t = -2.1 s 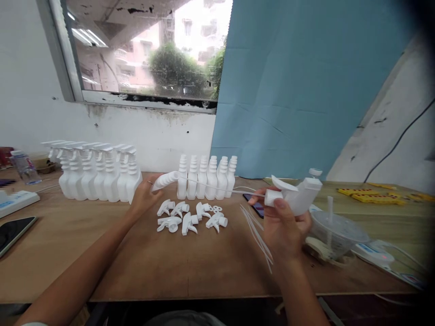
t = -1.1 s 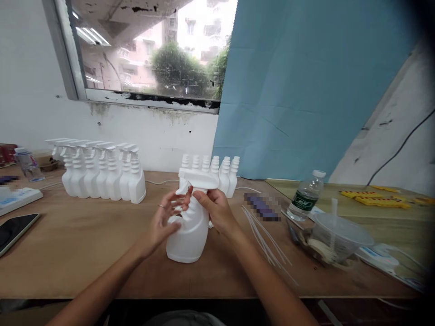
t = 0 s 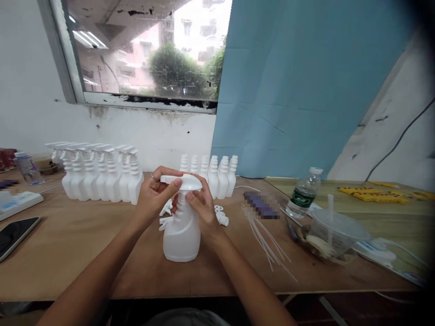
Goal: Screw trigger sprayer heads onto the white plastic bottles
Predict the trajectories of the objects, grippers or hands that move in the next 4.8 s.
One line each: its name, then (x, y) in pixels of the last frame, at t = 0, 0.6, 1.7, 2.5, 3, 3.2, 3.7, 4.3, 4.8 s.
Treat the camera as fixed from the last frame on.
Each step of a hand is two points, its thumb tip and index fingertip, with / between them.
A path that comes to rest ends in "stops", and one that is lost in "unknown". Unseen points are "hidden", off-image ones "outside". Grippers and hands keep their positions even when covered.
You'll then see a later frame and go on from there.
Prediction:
white plastic bottle: (181, 234) (184, 234) (172, 213) (146, 184) stops
white trigger sprayer head: (184, 183) (185, 184) (162, 160) (142, 154) (140, 152) (143, 152) stops
left hand: (183, 181)/(180, 178) (183, 181)/(180, 178) (160, 219)/(157, 204) (147, 188)/(141, 187) (146, 188)/(139, 183) (147, 188)/(140, 183) (154, 191)/(151, 189) (168, 211)/(174, 206) (167, 211)/(172, 209)
right hand: (181, 193)/(187, 177) (179, 197)/(182, 184) (195, 197)/(193, 180) (218, 204)/(217, 202) (221, 203)/(221, 202) (228, 201)/(227, 200) (225, 206)/(219, 204) (218, 207)/(216, 207) (219, 207)/(217, 207)

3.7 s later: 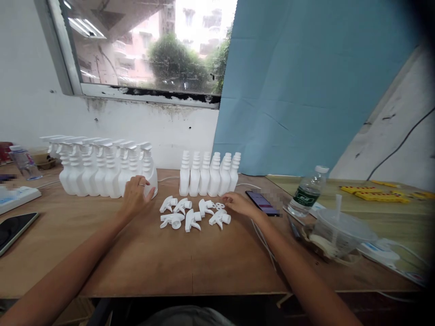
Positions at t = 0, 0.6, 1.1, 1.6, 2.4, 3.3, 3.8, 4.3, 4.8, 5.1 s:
white trigger sprayer head: (169, 204) (169, 204) (168, 204) (165, 202) (189, 248) stops
thin translucent dip tube: hidden hidden hidden hidden hidden hidden hidden hidden (240, 198) (196, 208)
small white ring gasket: hidden hidden hidden (221, 202) (195, 239) hidden hidden hidden hidden hidden
left hand: (154, 189)/(151, 186) (169, 209)/(175, 203) (169, 209)/(173, 207) (168, 205)/(166, 203) (187, 252)/(182, 250) (188, 257)/(194, 251) (187, 257)/(190, 250) (188, 257)/(192, 242) (189, 257)/(193, 244) (189, 258)/(193, 246)
right hand: (227, 204)/(220, 202) (220, 205)/(217, 205) (221, 205)/(219, 205) (222, 204)/(222, 205) (200, 243)/(195, 246) (195, 254)/(191, 247) (241, 222)/(238, 222) unknown

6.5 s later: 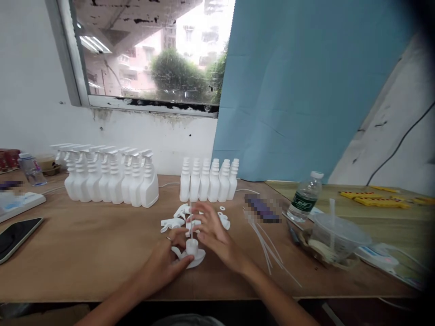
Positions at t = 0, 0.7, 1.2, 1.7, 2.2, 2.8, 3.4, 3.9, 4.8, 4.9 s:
white plastic bottle: (185, 180) (186, 180) (182, 181) (210, 213) (196, 240) (196, 244) (195, 245) (195, 245) (191, 241) (176, 200)
white trigger sprayer head: (192, 254) (316, 191) (306, 191) (254, 205) (201, 186) (199, 191) (197, 191) (197, 191) (198, 191) (161, 151)
thin translucent dip tube: (191, 217) (253, 174) (243, 186) hidden hidden hidden hidden hidden hidden hidden
left hand: (192, 254)/(191, 234) (192, 171)/(183, 163) (184, 185)/(188, 171) (204, 223)/(216, 200) (198, 228)/(201, 205) (197, 188)/(195, 183) (195, 190)/(193, 183) (192, 189)/(192, 183) (176, 245)/(177, 225) (168, 213)/(162, 199)
right hand: (200, 232)/(194, 212) (297, 196)/(299, 185) (296, 198)/(286, 188) (249, 214)/(242, 197) (196, 197)/(193, 195) (196, 205)/(195, 196) (191, 204)/(194, 185) (189, 205)/(190, 201) (190, 219)/(189, 201) (218, 201)/(218, 182)

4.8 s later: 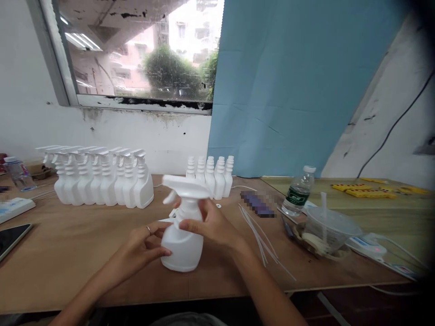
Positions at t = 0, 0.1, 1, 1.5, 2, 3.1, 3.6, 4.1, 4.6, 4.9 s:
white plastic bottle: (183, 241) (169, 200) (153, 187) stops
white trigger sprayer head: (186, 190) (150, 150) (149, 156) stops
white trigger sprayer head: (167, 224) (167, 224) (167, 224) (167, 228) (182, 254) (184, 256) stops
thin translucent dip tube: hidden hidden hidden hidden hidden hidden hidden hidden (219, 200) (212, 205)
small white ring gasket: (218, 206) (218, 206) (218, 206) (224, 213) (217, 222) hidden hidden hidden hidden hidden
left hand: (170, 245)/(171, 225) (161, 213)/(155, 199) (156, 195)/(147, 189) (164, 245)/(174, 230) (181, 258)/(187, 246) (183, 268)/(189, 256) (182, 266)/(189, 256) (183, 264)/(186, 250) stops
right hand: (181, 219)/(181, 201) (211, 198)/(211, 180) (234, 214)/(220, 208) (231, 215)/(225, 218) (225, 225)/(220, 228) (195, 261)/(188, 257) (203, 250)/(196, 235) unknown

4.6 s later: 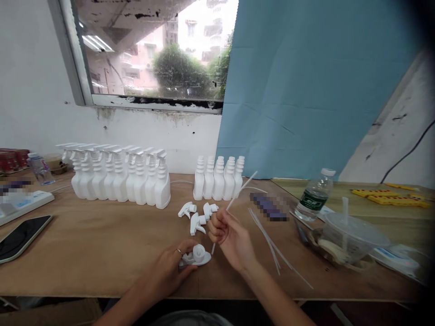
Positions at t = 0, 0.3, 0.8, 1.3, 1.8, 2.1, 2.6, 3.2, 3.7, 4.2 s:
white plastic bottle: (199, 179) (199, 179) (199, 179) (199, 179) (199, 179) (199, 179) (200, 180) (198, 179) (189, 185) (188, 188)
white trigger sprayer head: (197, 256) (197, 256) (198, 256) (196, 258) (196, 258) (200, 246) (301, 189) (334, 190) (397, 202) (386, 202)
thin translucent dip tube: (232, 202) (224, 207) (221, 208) (213, 211) (200, 218) (192, 201) (260, 168) (261, 170) (278, 180) (271, 180)
left hand: (192, 266)/(197, 248) (193, 266)/(196, 249) (193, 267)/(197, 250) (193, 266)/(196, 255) (193, 265)/(196, 254) (199, 248)/(196, 238) (206, 170)/(200, 165) (202, 181)/(205, 165) (191, 191)/(199, 174) (188, 194)/(197, 178)
right hand: (222, 210)/(227, 225) (213, 206)/(217, 228) (209, 209)/(213, 229) (204, 211)/(209, 231) (201, 214)/(206, 232) (217, 227)/(217, 193) (290, 199)/(298, 182) (321, 195)/(316, 183) (378, 213)/(364, 192) (369, 210)/(357, 193)

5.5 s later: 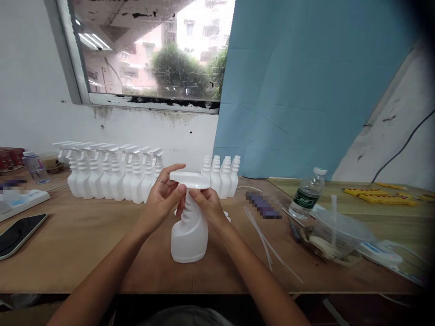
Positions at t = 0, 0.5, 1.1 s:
left hand: (182, 185)/(180, 170) (191, 182)/(183, 180) (192, 182)/(182, 181)
right hand: (191, 191)/(185, 198) (186, 195)/(189, 183) (190, 196)/(190, 185)

